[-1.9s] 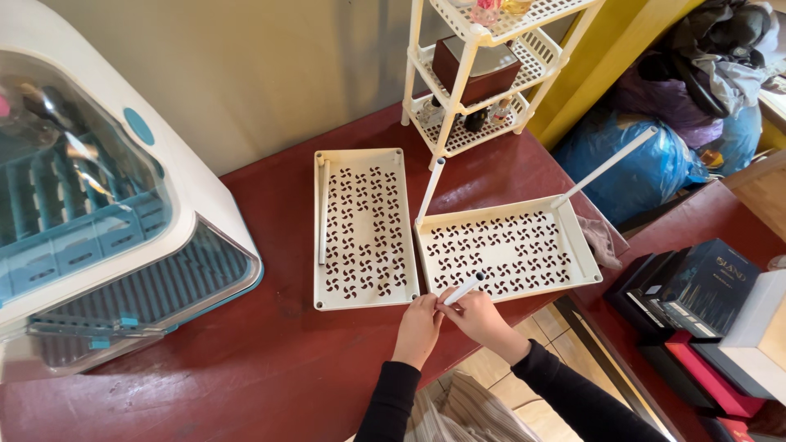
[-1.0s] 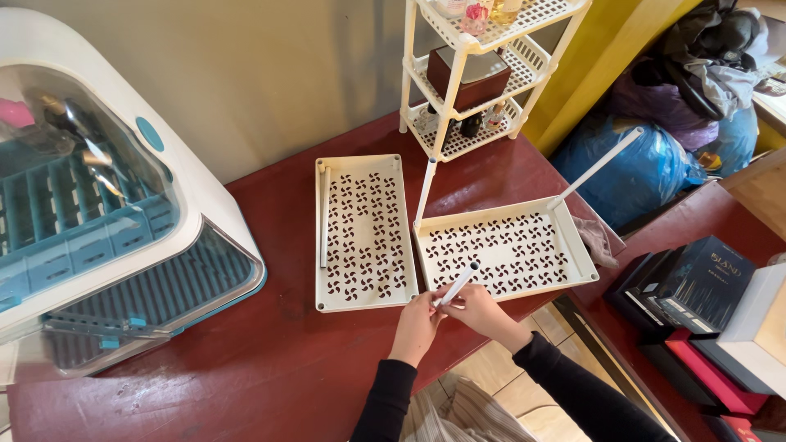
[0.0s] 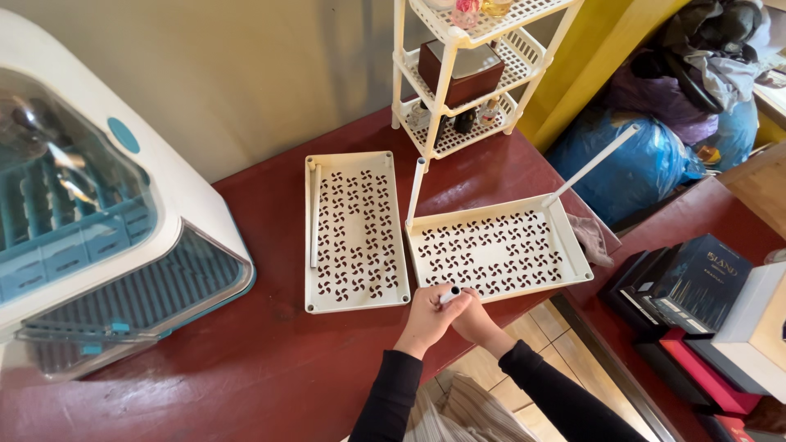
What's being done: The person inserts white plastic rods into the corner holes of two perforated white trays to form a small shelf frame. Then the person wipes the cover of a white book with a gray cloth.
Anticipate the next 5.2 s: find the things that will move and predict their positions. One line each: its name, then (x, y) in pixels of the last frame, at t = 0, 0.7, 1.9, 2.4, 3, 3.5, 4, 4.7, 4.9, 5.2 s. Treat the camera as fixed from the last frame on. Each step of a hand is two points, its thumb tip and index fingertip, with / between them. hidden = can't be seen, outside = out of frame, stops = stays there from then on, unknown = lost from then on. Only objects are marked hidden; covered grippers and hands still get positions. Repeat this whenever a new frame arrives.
white plastic rod: (447, 297) (472, 265) (446, 277) (437, 294) (443, 314) (447, 301) (397, 294) (475, 276) (417, 276) (399, 286)
left hand: (467, 296)/(443, 308) (485, 265)/(477, 264) (429, 307)/(429, 297) (431, 310)/(430, 293) (434, 314)/(433, 311) (433, 313)/(431, 304) (440, 304)/(442, 301) (434, 307)/(434, 294) (438, 300)/(434, 294) (424, 298)/(422, 298)
right hand: (449, 312)/(444, 312) (446, 314)/(439, 301) (435, 294)/(436, 287) (433, 310)/(428, 297) (447, 314)/(440, 312) (445, 314)/(440, 316) (443, 319)/(440, 297) (495, 268)/(491, 265) (464, 289)/(455, 274) (439, 320)/(434, 299)

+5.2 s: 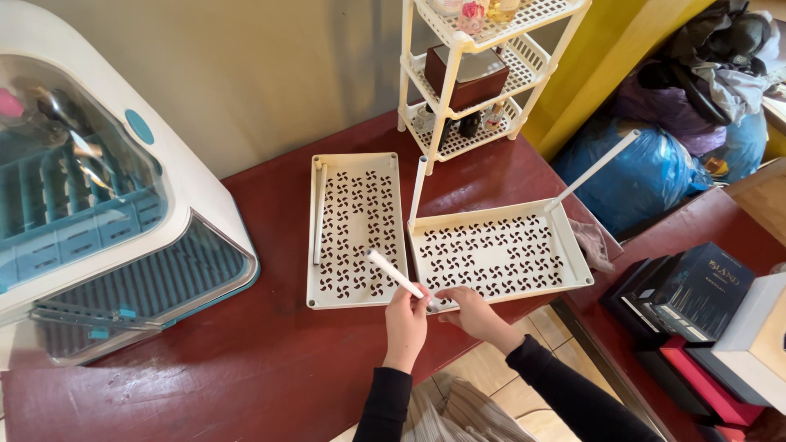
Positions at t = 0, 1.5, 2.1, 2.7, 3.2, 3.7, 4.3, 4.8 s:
white plastic rod: (402, 280) (446, 297) (457, 295) stops
white plastic rod: (319, 215) (319, 215) (319, 215) (328, 214) (349, 211) (426, 319) (697, 335) (715, 254)
left hand: (426, 295)/(425, 294) (439, 307)/(436, 298) (369, 283)/(357, 259) (361, 257)/(345, 249) (375, 268)/(377, 255) (424, 347)/(425, 330) (571, 364)/(570, 336) (536, 301)/(541, 292)
right hand: (441, 318)/(437, 298) (440, 318)/(439, 305) (404, 331)/(407, 326) (378, 278)/(375, 271) (383, 265)/(381, 253) (430, 341)/(422, 326) (589, 341)/(591, 332) (613, 281)/(611, 278)

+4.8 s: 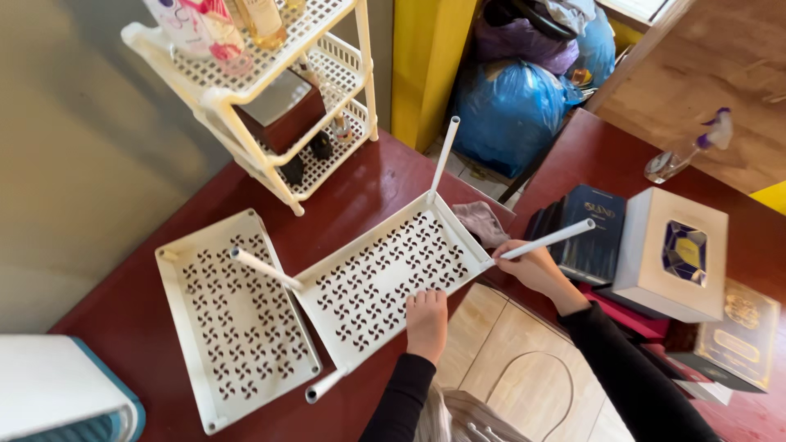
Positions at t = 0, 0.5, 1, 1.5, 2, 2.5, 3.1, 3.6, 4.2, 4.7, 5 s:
white perforated plastic tray: (392, 280) (391, 280) (386, 279) (386, 277) (388, 273) (380, 265) (386, 252) (367, 252) (374, 253) (384, 257) (395, 269)
white plastic rod: (327, 384) (327, 384) (327, 384) (327, 384) (327, 384) (327, 384) (354, 354) (349, 354) (370, 358) (463, 325) (516, 311)
white plastic rod: (545, 241) (529, 217) (519, 224) (511, 226) (497, 223) (497, 223) (472, 199) (392, 203) (432, 185) (432, 164) (405, 177)
gray cloth: (480, 222) (480, 222) (480, 222) (480, 222) (474, 217) (484, 219) (488, 228) (479, 213) (391, 358) (434, 341) (478, 330)
left hand: (438, 307)/(439, 297) (453, 299)/(455, 283) (472, 278)/(478, 254) (474, 275)/(474, 265) (434, 299)/(439, 293) (446, 286)/(438, 265) (361, 387)/(366, 387) (275, 272)/(246, 252) (275, 265)/(283, 256) (331, 316)/(334, 309) (414, 356)/(411, 348)
right hand: (497, 261)/(495, 258) (495, 256)/(494, 254) (491, 256)/(488, 252) (499, 256)/(487, 239) (483, 248)/(475, 225) (486, 245)/(497, 226) (436, 249)/(461, 224) (474, 237)/(476, 211) (382, 359)/(374, 327) (438, 331)/(439, 322) (479, 313)/(480, 305)

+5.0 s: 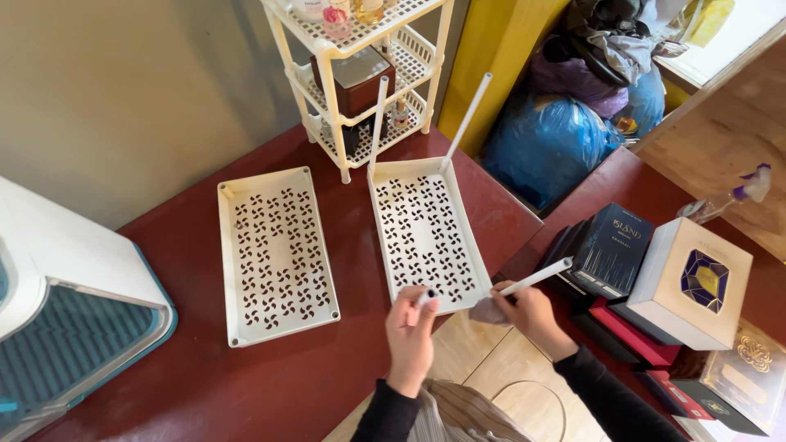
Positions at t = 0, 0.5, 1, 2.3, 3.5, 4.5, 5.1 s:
white perforated plastic tray: (425, 236) (422, 252) (422, 232) (420, 226) stops
white plastic rod: (533, 279) (545, 216) (536, 166) (507, 133) (498, 126) stops
white plastic rod: (467, 120) (376, 139) (364, 123) (334, 155) (321, 179) stops
gray cloth: (490, 311) (515, 263) (524, 244) (509, 267) (477, 263) (446, 260) (475, 256)
left hand: (434, 301)/(431, 296) (527, 314)/(518, 309) (554, 238)/(542, 235) (347, 245)/(348, 243) (471, 262)/(467, 263) (425, 239)/(447, 246) (454, 255)/(469, 249)
right hand: (494, 296)/(495, 290) (513, 241)/(515, 236) (521, 234)/(523, 220) (509, 245)/(508, 240) (517, 244)/(513, 229) (455, 285)/(447, 274) (479, 271)/(481, 240)

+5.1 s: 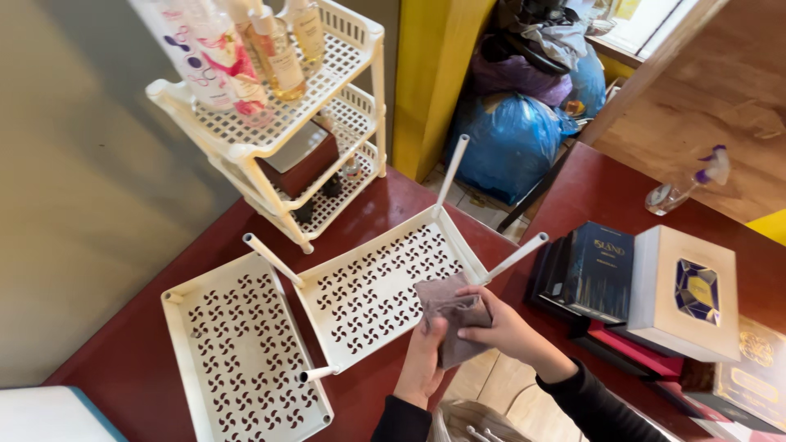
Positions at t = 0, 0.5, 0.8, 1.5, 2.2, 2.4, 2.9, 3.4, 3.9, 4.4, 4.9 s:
gray cloth: (454, 319) (541, 350) (599, 363) (783, 389) (742, 349) (746, 347) (785, 355) (724, 311) (709, 297) (752, 329) (733, 329)
white book-like box with blue gem design: (690, 292) (690, 292) (690, 292) (690, 292) (688, 295) (691, 297) (711, 312) (718, 334) (711, 333) (710, 332) (694, 322)
left hand: (433, 317)/(447, 304) (521, 340)/(532, 321) (571, 354)/(595, 349) (634, 339)/(623, 320) (663, 329)/(637, 314) (665, 328)/(642, 316) (696, 334)/(673, 314) (695, 364)/(677, 329) (689, 368)/(663, 310) (673, 353)/(636, 290) (662, 324)/(633, 284)
right hand: (462, 333)/(458, 294) (557, 384)/(551, 355) (608, 364)/(607, 349) outside (718, 338)/(730, 323) (723, 339)/(735, 325) (765, 365)/(775, 342) (696, 341)/(718, 306) (684, 329)/(701, 292) (762, 306)/(736, 287) (748, 304)/(742, 283)

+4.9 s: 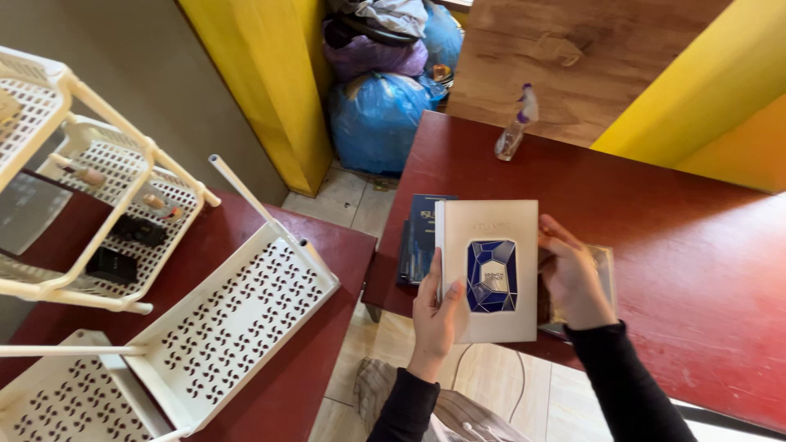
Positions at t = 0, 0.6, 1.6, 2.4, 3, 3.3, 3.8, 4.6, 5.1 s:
gray cloth: (544, 260) (460, 247) (465, 232) (477, 202) (521, 199) (517, 218) (541, 238) (502, 275) (493, 272)
white book-like box with blue gem design: (490, 271) (469, 260) (492, 265) (498, 257) (523, 258) (530, 268) (543, 288) (535, 299) (525, 292)
left hand: (458, 283)/(438, 252) (446, 276)/(430, 242) (461, 275)/(458, 255) (467, 270)/(460, 243) (490, 270)/(484, 244) (496, 280)/(490, 253) (510, 300)/(502, 270) (502, 309)/(500, 288) (494, 303)/(493, 283)
right hand: (546, 235)/(544, 216) (468, 279)/(454, 255) (472, 258)/(458, 231) (477, 235)/(470, 208) (515, 236)/(503, 210) (529, 245)/(521, 226) (552, 264)/(539, 247) (517, 300)/(499, 278) (507, 295)/(490, 274)

